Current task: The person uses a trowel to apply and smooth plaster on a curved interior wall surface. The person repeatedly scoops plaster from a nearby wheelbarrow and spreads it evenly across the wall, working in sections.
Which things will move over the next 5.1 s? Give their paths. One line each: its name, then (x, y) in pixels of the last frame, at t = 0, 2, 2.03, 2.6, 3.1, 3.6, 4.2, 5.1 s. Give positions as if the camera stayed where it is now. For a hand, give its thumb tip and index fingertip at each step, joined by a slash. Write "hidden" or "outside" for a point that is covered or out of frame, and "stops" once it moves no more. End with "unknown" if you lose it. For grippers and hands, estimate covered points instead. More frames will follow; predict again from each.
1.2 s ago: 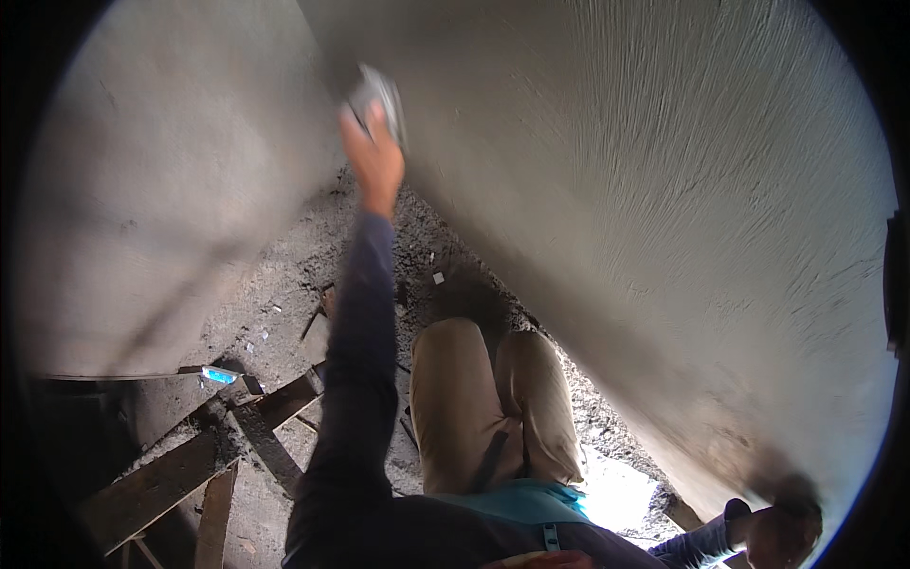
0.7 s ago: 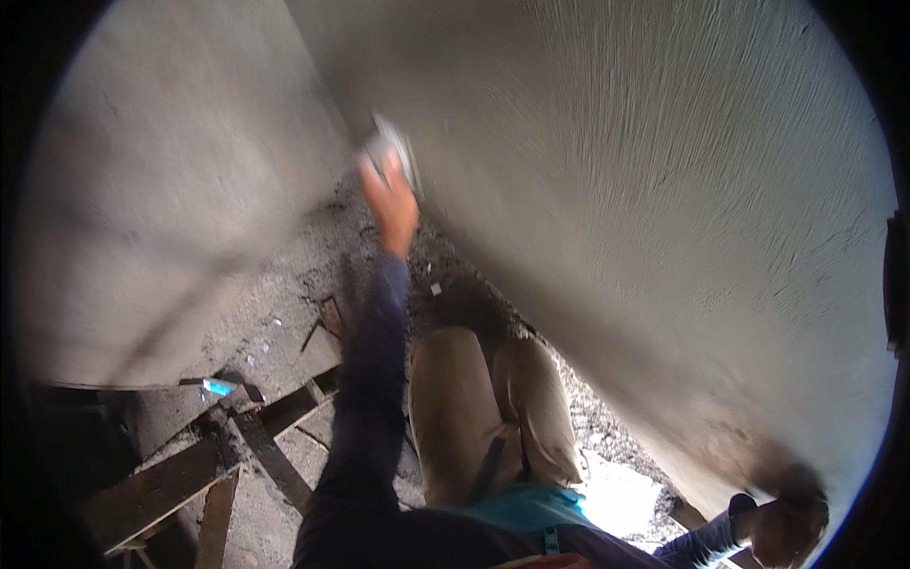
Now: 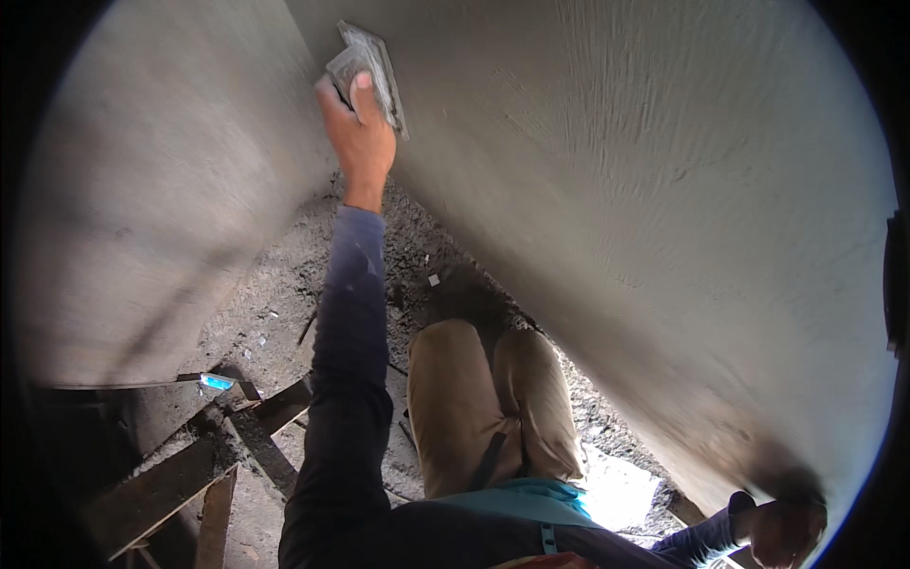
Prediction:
small grey plastering trowel: (365, 74) (446, 253) (440, 242) (430, 207) (424, 209) (427, 225) (451, 250) (423, 55)
left hand: (382, 95)/(361, 96) (433, 225)/(408, 211) (436, 228)/(413, 216) (422, 198)/(399, 185) (417, 202)/(398, 194) (422, 215)/(407, 209) (454, 242)/(430, 230) (429, 62)/(375, 53)
right hand: (790, 546)/(818, 511) (778, 551)/(804, 522) (778, 554)/(804, 524) (796, 525)/(793, 534) (791, 522)/(777, 536) (786, 528)/(789, 516) (775, 544)/(801, 514) (772, 543)/(803, 509)

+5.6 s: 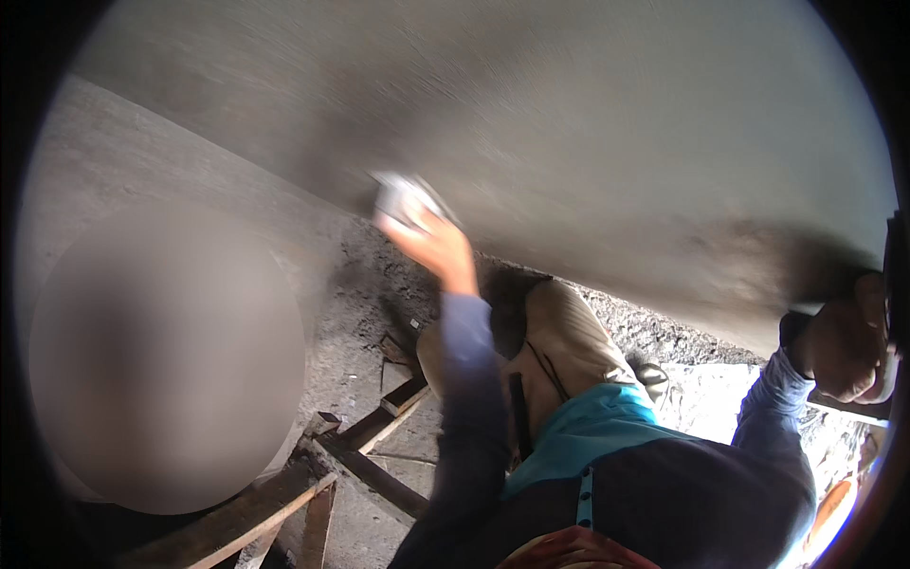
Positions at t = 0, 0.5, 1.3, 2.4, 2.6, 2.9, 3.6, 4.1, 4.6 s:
small grey plastering trowel: (408, 199) (444, 234) (363, 155) (499, 233) (266, 20) (478, 239) (512, 229) (540, 244) (517, 239)
left hand: (406, 196)/(378, 193) (440, 226)/(411, 222) (388, 168)/(363, 174) (505, 228)/(465, 218) (293, 29)/(256, 48) (484, 224)/(445, 214) (523, 221)/(468, 208) (541, 241)/(492, 229) (524, 218)/(468, 205)
right hand: (854, 380)/(870, 311) (853, 385)/(870, 312) (867, 388)/(878, 322) (860, 390)/(883, 309) (862, 391)/(886, 306) (856, 395)/(884, 311) (857, 398)/(886, 310) (856, 407)/(886, 321) unknown

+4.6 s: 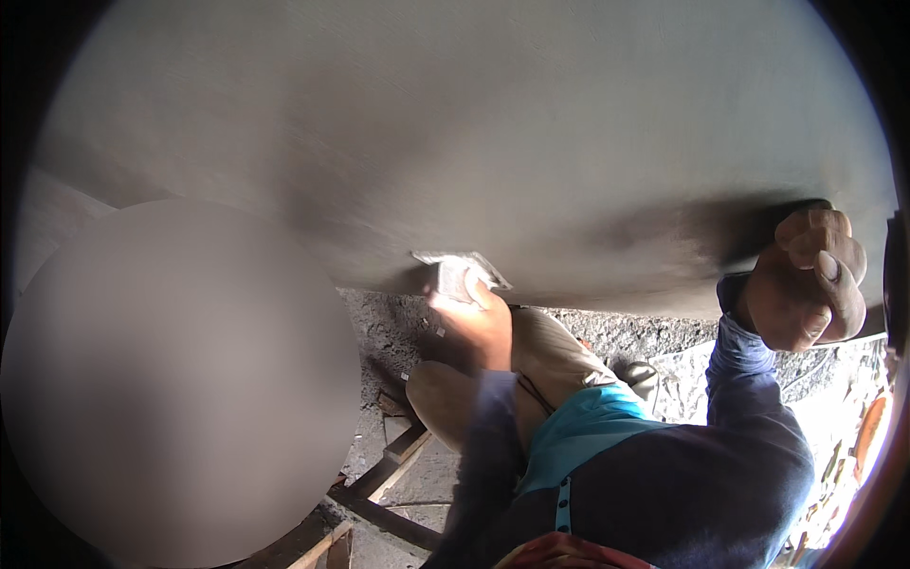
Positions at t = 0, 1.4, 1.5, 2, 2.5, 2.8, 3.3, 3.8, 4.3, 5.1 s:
small grey plastering trowel: (459, 276) (215, 132) (202, 114) (239, 101) (288, 139) (493, 264) (421, 202) (470, 191) (482, 241) (491, 283)
left hand: (461, 257)/(413, 256) (231, 131)/(206, 158) (211, 118)/(190, 150) (270, 115)/(237, 145) (313, 141)/(265, 167) (489, 261)/(448, 255) (447, 199)/(386, 205) (466, 197)/(410, 202) (454, 184)/(399, 192) (497, 287)/(471, 289)
right hand: (818, 334)/(822, 232) (821, 326)/(828, 237) (826, 329)/(836, 242) (818, 318)/(827, 228) (823, 330)/(836, 242) (814, 342)/(825, 252) (848, 310)/(846, 234) unknown

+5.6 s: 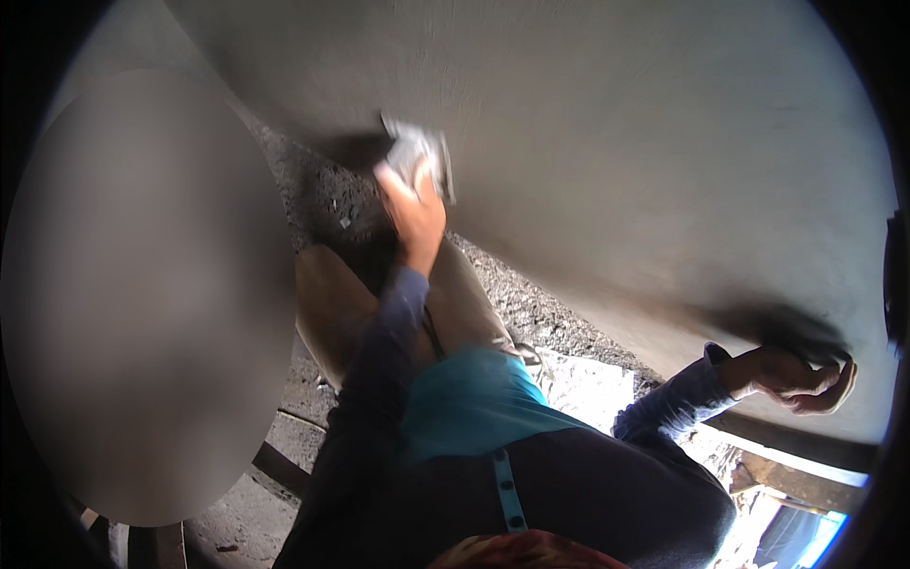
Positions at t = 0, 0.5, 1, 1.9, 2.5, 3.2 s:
small grey plastering trowel: (418, 156) (440, 27) (429, 75) outside hidden outside
left hand: (425, 163)/(397, 156) (428, 5)/(377, 7) (436, 101)/(392, 85) unknown
right hand: (835, 370)/(846, 358) (836, 375)/(848, 361) (833, 380)/(844, 365) (828, 377)/(842, 360) (822, 392)/(842, 365) (828, 378)/(841, 363)

